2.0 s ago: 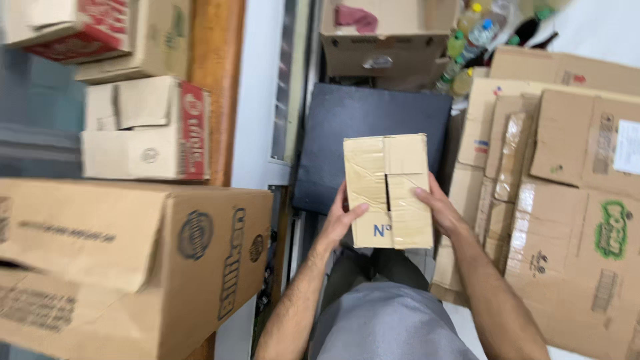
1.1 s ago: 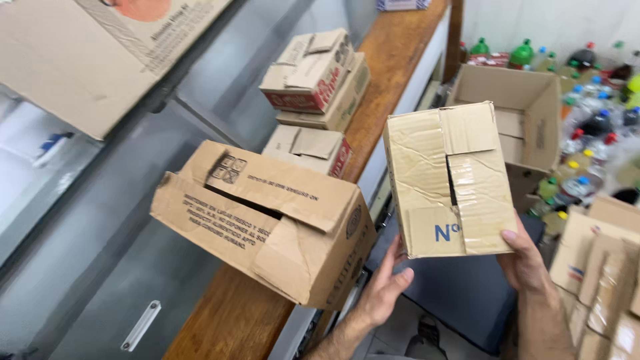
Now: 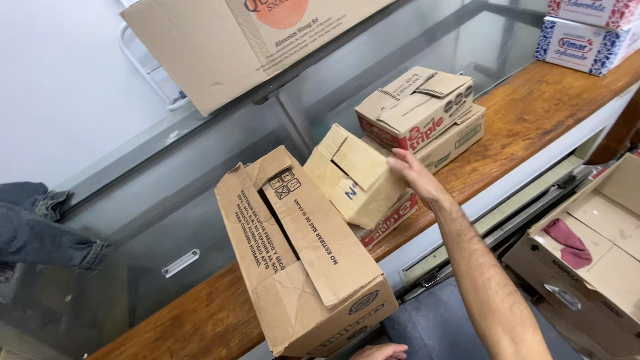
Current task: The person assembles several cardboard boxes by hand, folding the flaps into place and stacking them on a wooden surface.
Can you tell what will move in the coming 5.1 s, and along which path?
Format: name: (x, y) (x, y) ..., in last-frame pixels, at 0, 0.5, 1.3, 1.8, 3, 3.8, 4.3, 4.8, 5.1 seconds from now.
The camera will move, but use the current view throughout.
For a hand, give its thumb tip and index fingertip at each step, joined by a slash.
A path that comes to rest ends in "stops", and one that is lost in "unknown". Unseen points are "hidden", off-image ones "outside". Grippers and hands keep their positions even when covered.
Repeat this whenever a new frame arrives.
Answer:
small pale yellow box marked N°: (355, 178) (345, 166) (362, 171) stops
left hand: outside/(408, 345) outside/(403, 352) outside/(432, 347) outside outside outside/(481, 353) (437, 356)/(449, 331) outside outside
right hand: (391, 160)/(394, 152) (376, 183)/(385, 149) (426, 304)/(440, 282) outside outside outside/(499, 350) outside/(568, 358) outside/(623, 348) outside/(625, 354)

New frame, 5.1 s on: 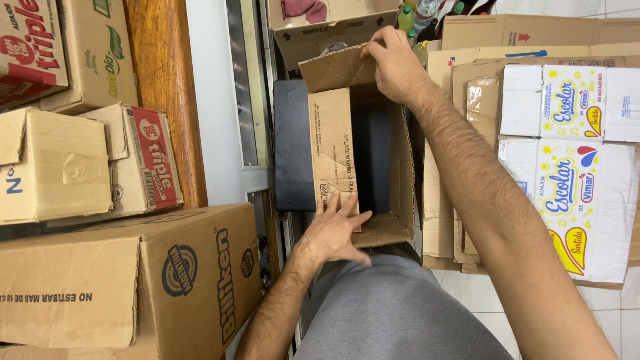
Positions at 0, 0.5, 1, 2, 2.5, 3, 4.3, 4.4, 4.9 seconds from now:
brown cardboard box with green logo and white label: (360, 150) (358, 154) (357, 159) (358, 157) (356, 102) (362, 156) (355, 146) (353, 148) (357, 156)
left hand: (372, 265)/(371, 212) (362, 168)/(320, 142) (350, 158)/(320, 140) (355, 169)/(315, 142) (351, 180)/(294, 143) (313, 177)/(316, 164) (364, 176)/(331, 151) (362, 173)/(327, 148) (343, 159)/(316, 151)
right hand: (384, 63)/(366, 56) (360, 85)/(366, 64) (372, 113)/(376, 107) (391, 122)/(407, 99) (445, 102)/(419, 87) (413, 155)/(407, 139) (371, 131)/(365, 72) (370, 128)/(346, 76) (372, 124)/(362, 109)

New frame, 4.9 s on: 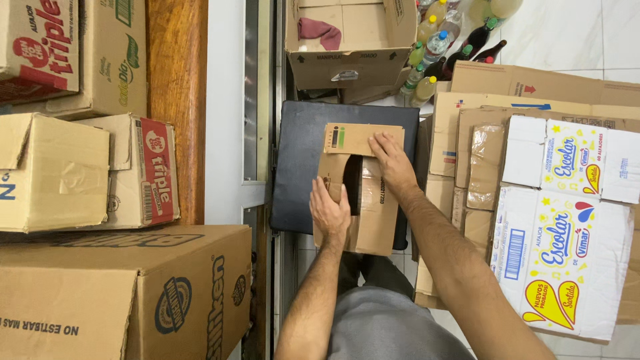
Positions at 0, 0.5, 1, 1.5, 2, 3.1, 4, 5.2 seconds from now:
brown cardboard box with green logo and white label: (360, 187) (355, 189) (351, 192) (355, 193) (365, 196) outside outside outside
left hand: (344, 187)/(318, 176) (306, 187)/(301, 181) (296, 184)/(294, 183) (338, 214)/(311, 193) (334, 243)/(317, 213) outside outside outside
right hand: (376, 155)/(368, 139) (384, 154)/(372, 143) (385, 159)/(373, 151) (384, 190)/(404, 166) (393, 218)/(402, 199) outside outside outside

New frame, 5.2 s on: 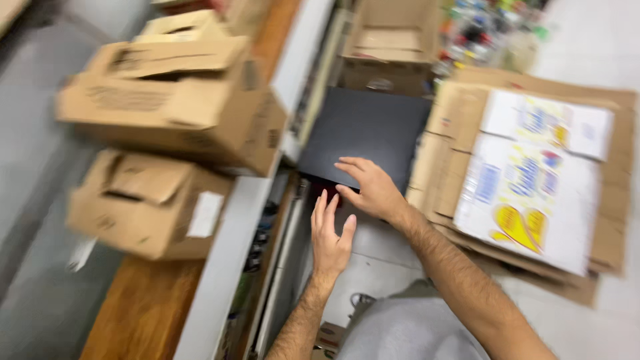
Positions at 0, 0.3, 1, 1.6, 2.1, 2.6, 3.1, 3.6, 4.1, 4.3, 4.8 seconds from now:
white Escolar cardboard box: (533, 178) (533, 178) (532, 167) (501, 150) (380, 122) (369, 129) (367, 137) (372, 130) (376, 125) (375, 134) (378, 120)
left hand: (354, 217)/(338, 197) (455, 215)/(441, 198) (497, 187)/(475, 175) (477, 153)/(449, 141) (376, 141)/(365, 109) (339, 134)/(337, 126) (333, 137)/(330, 130) (343, 132)/(340, 117) (345, 140)/(347, 117) (355, 153)/(363, 126) (341, 143)/(351, 116)
right hand: (339, 188)/(336, 166) (472, 182)/(477, 164) (574, 204)/(591, 194) (523, 142)/(524, 128) (366, 112)/(369, 97) (358, 111)/(360, 98) (398, 105)/(387, 94) (397, 101)/(393, 87) (399, 99)/(393, 82) (399, 108)/(392, 91) (408, 89)/(395, 76)

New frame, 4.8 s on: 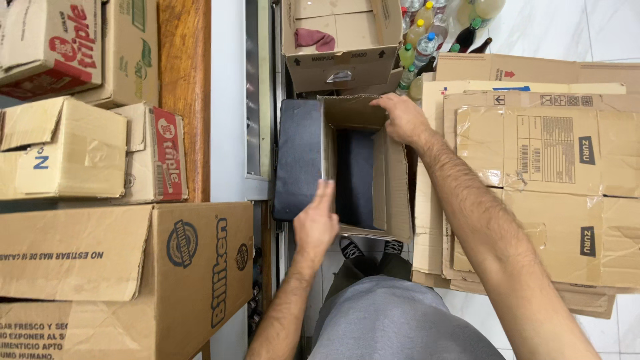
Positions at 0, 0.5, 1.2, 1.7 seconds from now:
white Escolar cardboard box: (364, 167) (359, 174) (352, 171) (364, 183)
left hand: (329, 217)/(333, 180) (371, 269)/(371, 220) (351, 193)/(320, 163) (343, 189)/(327, 180)
right hand: (393, 121)/(373, 103) (383, 125)/(367, 105) (375, 130)/(367, 106) (379, 143)/(376, 135)

